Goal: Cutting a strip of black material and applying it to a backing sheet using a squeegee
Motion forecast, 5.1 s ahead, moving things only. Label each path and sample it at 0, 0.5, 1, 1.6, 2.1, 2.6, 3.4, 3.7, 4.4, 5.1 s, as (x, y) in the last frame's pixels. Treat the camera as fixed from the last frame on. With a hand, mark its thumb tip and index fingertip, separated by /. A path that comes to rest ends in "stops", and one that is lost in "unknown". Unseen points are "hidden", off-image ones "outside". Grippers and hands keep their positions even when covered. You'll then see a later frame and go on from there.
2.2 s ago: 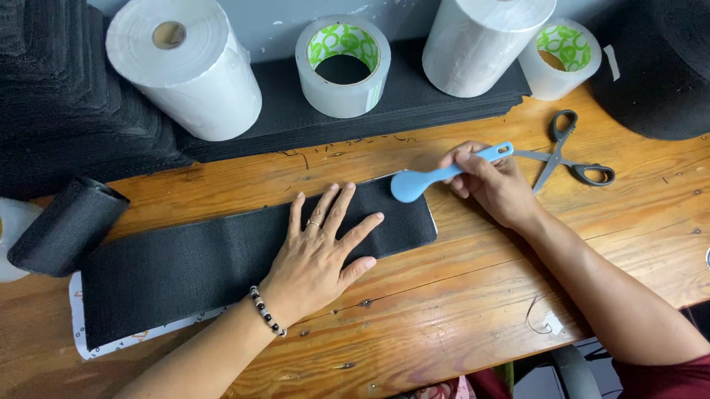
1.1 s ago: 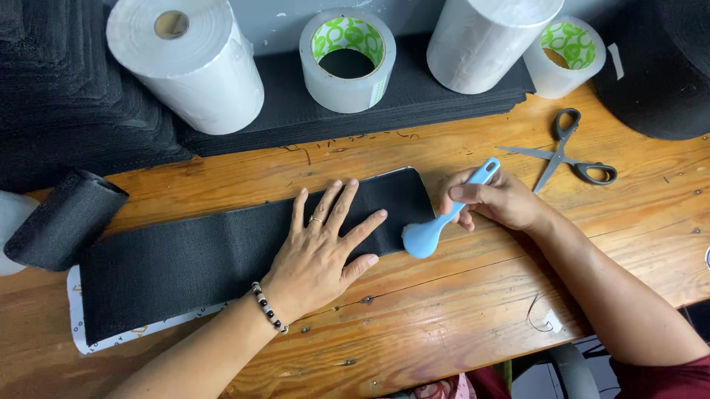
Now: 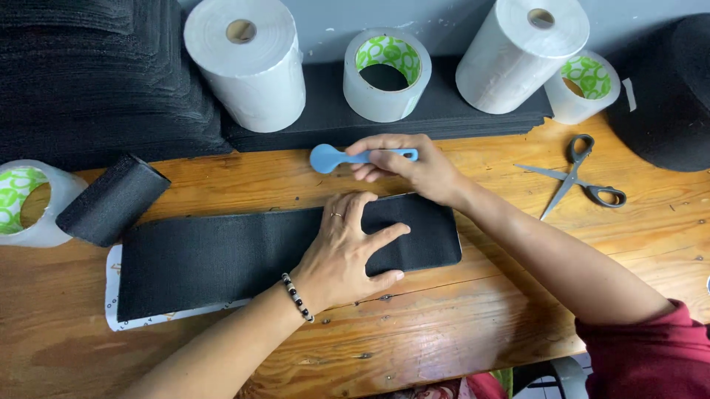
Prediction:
light blue brush: (357, 157) (456, 160) (378, 152) (453, 149) (483, 169) (471, 156) (472, 295) (479, 327) (438, 237) (363, 228)
long black fabric strip: (283, 249) (281, 249) (281, 251) (286, 250) (266, 241) (299, 234) (306, 240) (308, 236) (287, 242) (288, 244)
white printed backing sheet: (139, 321) (139, 321) (156, 310) (156, 317) (158, 319) (134, 327) (137, 328) (138, 330) (127, 330) (128, 325)
left hand: (401, 275)/(402, 226) (399, 288)/(408, 219) (400, 253)/(400, 204) (394, 238)/(390, 206) (332, 177)/(347, 181) (296, 141)/(315, 140) (315, 141)/(328, 142) (315, 140)/(328, 144) (285, 130)/(300, 128) (287, 120)/(303, 115)
right hand: (373, 158)/(352, 151) (472, 151)/(452, 148) (390, 152)/(372, 148) (478, 146)/(455, 139) (511, 162)/(490, 159) (497, 145)/(476, 143) (498, 249)/(470, 256) (490, 275)/(475, 292) (444, 195)/(432, 203) (379, 229)/(366, 238)

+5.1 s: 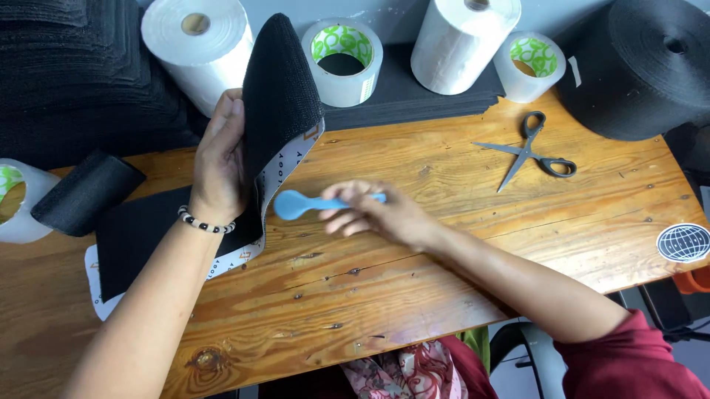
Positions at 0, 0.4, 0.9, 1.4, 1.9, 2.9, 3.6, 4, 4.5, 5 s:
light blue brush: (325, 204) (342, 158) (344, 179) (415, 220) (427, 149) (421, 177) (431, 157) (435, 156) (434, 151) (427, 157)
white printed backing sheet: (102, 305) (99, 306) (96, 306) (102, 310) (106, 303) (120, 306) (115, 261) stops
left hand: (240, 101)/(257, 98) (237, 100)/(253, 92) (229, 96)/(245, 93) (242, 104)/(257, 102) (250, 102)/(266, 103) (348, 196)/(341, 174) (380, 236)/(370, 173) (381, 239)/(374, 177) (380, 234)/(370, 174) (381, 235)/(369, 172)
right hand: (340, 204)/(330, 213) (353, 142)/(338, 153) (355, 157)/(346, 171) (414, 193)/(409, 214) (438, 136)/(421, 149) (438, 158)/(427, 169) (462, 140)/(438, 153) (462, 144)/(445, 153) (459, 141)/(445, 151) (447, 151)/(437, 165)

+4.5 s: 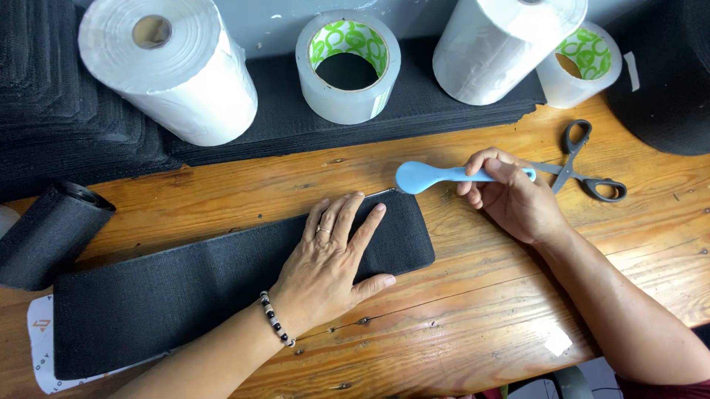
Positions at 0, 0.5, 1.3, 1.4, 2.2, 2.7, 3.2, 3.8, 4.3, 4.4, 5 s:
light blue brush: (457, 174) (448, 181) (449, 177) (451, 223) (451, 208) (479, 167) (435, 224) (492, 151) (507, 140) (496, 143) (470, 157)
left hand: (393, 279)/(381, 206) (394, 279)/(379, 205) (396, 281)/(373, 202) (396, 281)/(373, 201) (397, 289)/(370, 192) (397, 290)/(373, 194) (397, 289)/(373, 193) (396, 289)/(375, 196) (395, 289)/(379, 199) stops
right hand: (489, 164)/(470, 175) (474, 175)/(460, 190) (475, 167)/(457, 181) (476, 210)/(469, 230) (473, 193)/(469, 216) (502, 167)/(490, 186) (463, 201)/(455, 223) (519, 141)/(505, 158) (543, 130)/(531, 143) (521, 131)/(505, 144) (486, 160)/(474, 170)

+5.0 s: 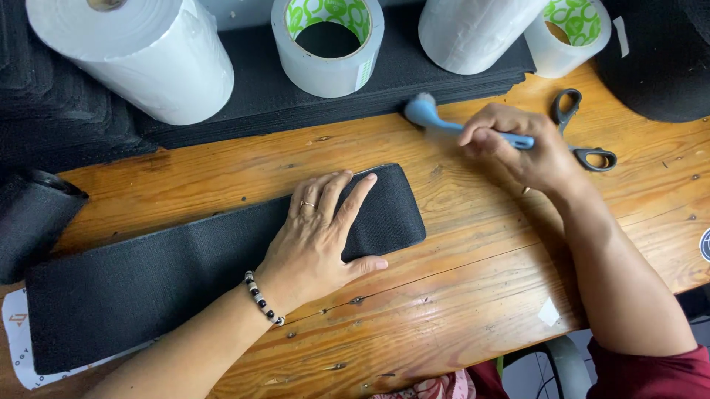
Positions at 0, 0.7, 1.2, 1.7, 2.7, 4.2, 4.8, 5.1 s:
light blue brush: (461, 129) (525, 122) (451, 210) (461, 221) (466, 192) (452, 156) (432, 165) (433, 158)
right hand: (478, 130)/(466, 142) (549, 114)/(532, 128) (467, 179)/(469, 191) (470, 190)/(474, 206) (480, 165)/(478, 179) (486, 131)/(479, 155) (460, 130)/(437, 160) (461, 126)/(439, 155)

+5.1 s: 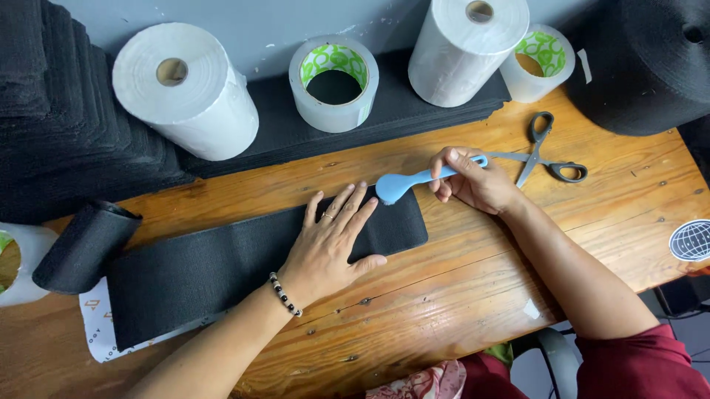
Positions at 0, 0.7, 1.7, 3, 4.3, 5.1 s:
light blue brush: (426, 176) (437, 215) (439, 211) (430, 190) (452, 173) (439, 179)
right hand: (449, 150)/(432, 174) (444, 182)/(442, 204) (447, 176)/(439, 198) (448, 161)/(437, 186) (470, 140)/(457, 166) (459, 147)/(441, 175)

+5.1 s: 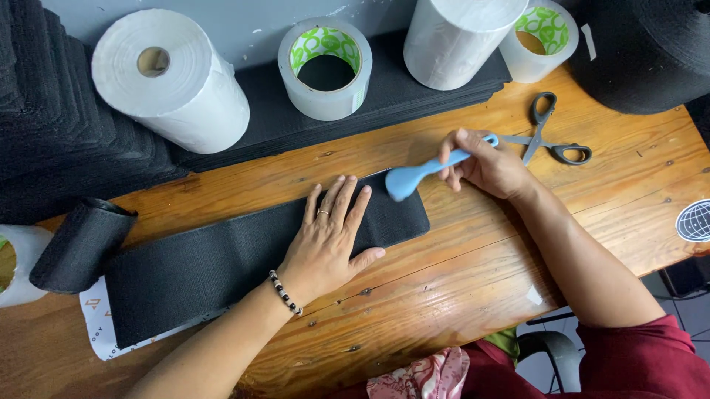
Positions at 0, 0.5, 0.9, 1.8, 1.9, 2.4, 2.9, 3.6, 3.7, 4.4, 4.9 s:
light blue brush: (437, 165) (435, 155) (443, 194) (446, 178) (448, 146) (468, 198) (458, 162) (464, 153) (463, 153) (472, 154) (470, 159)
white printed backing sheet: (104, 346) (104, 346) (104, 346) (104, 346) (104, 346) (104, 346) (104, 346) (120, 353) (120, 354) (115, 348) (116, 348)
left hand: (383, 252)/(369, 189) (383, 252)/(368, 189) (383, 252)/(369, 188) (383, 252)/(368, 189) (383, 252)/(369, 189) (383, 253)/(368, 189) (383, 252)/(366, 190) (381, 259)/(365, 194) (380, 259)/(365, 194) (386, 256)/(377, 195) (388, 258)/(381, 198)
right hand: (457, 132)/(440, 162) (460, 124)/(437, 149) (447, 152)/(440, 183) (458, 149)/(445, 165) (465, 128)/(449, 144) (469, 166)/(456, 197) (391, 177)/(391, 168) (390, 183)/(406, 173) (388, 183)/(406, 174) (401, 172)/(404, 170) (406, 174)/(407, 172)

